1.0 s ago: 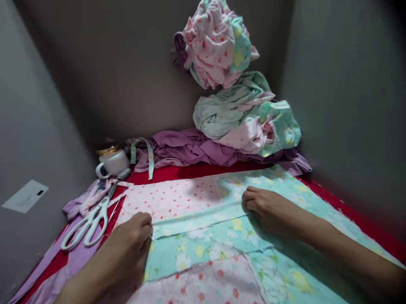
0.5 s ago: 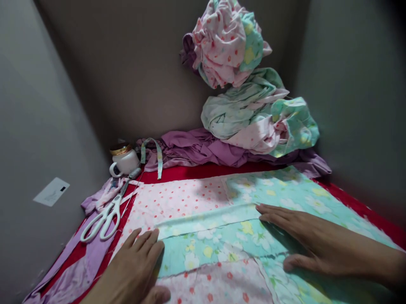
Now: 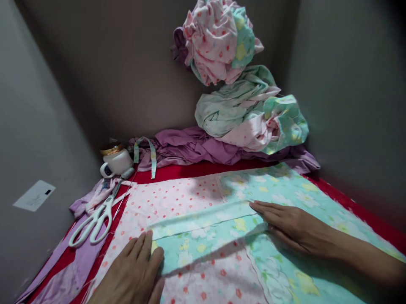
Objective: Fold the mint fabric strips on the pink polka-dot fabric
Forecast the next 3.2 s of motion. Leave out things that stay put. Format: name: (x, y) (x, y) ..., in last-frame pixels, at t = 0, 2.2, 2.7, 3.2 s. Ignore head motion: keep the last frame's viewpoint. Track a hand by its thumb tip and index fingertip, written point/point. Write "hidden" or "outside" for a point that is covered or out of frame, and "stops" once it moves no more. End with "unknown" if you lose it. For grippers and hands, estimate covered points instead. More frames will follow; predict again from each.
mint floral fabric strip: (206, 234) (202, 212) (208, 192) (212, 196)
left hand: (156, 276)/(161, 256) (156, 216)/(152, 223) (154, 196)/(151, 195) (158, 196)/(161, 204)
right hand: (271, 229)/(253, 220) (249, 191)/(253, 195) (259, 172)/(258, 174) (255, 175)/(256, 179)

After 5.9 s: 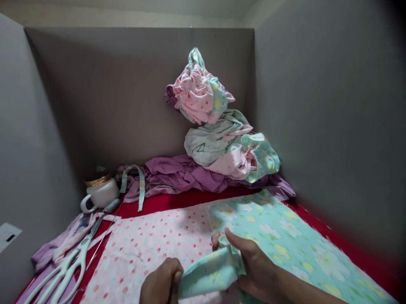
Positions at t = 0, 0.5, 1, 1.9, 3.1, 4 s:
mint floral fabric strip: (213, 270) (209, 271) (216, 273) (218, 273) (236, 273) (216, 282)
right hand: (223, 249)/(216, 244) (218, 279)/(213, 265) (213, 270)/(214, 268) (211, 282)/(207, 282) (222, 288)/(237, 284) outside/(197, 257)

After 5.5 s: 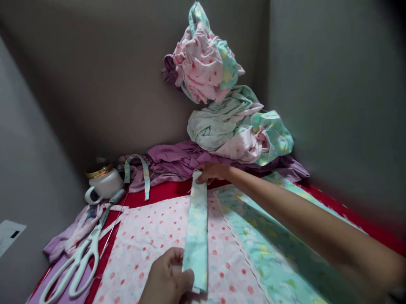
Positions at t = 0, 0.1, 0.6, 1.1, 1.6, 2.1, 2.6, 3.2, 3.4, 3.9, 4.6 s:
mint floral fabric strip: (197, 226) (198, 229) (194, 232) (196, 234) (199, 234) (199, 233) (200, 231) (201, 233) stops
left hand: (196, 270)/(192, 262) (198, 272)/(194, 268) (198, 272)/(200, 273) (95, 238)/(94, 236) (65, 262)/(67, 259) (165, 250)/(161, 265) (198, 266)/(197, 294) (205, 273)/(194, 288) (206, 271)/outside (203, 275)/(192, 292) (204, 284)/(196, 297)
right hand: (194, 175)/(193, 177) (193, 174)/(193, 174) (202, 257)/(198, 269) (196, 273)/(199, 266) (197, 274)/(193, 255) (204, 254)/(202, 252) (206, 253)/(198, 249) (205, 279)/(197, 258) (204, 275)/(195, 254) (198, 281)/(194, 262) (199, 295)/(194, 267)

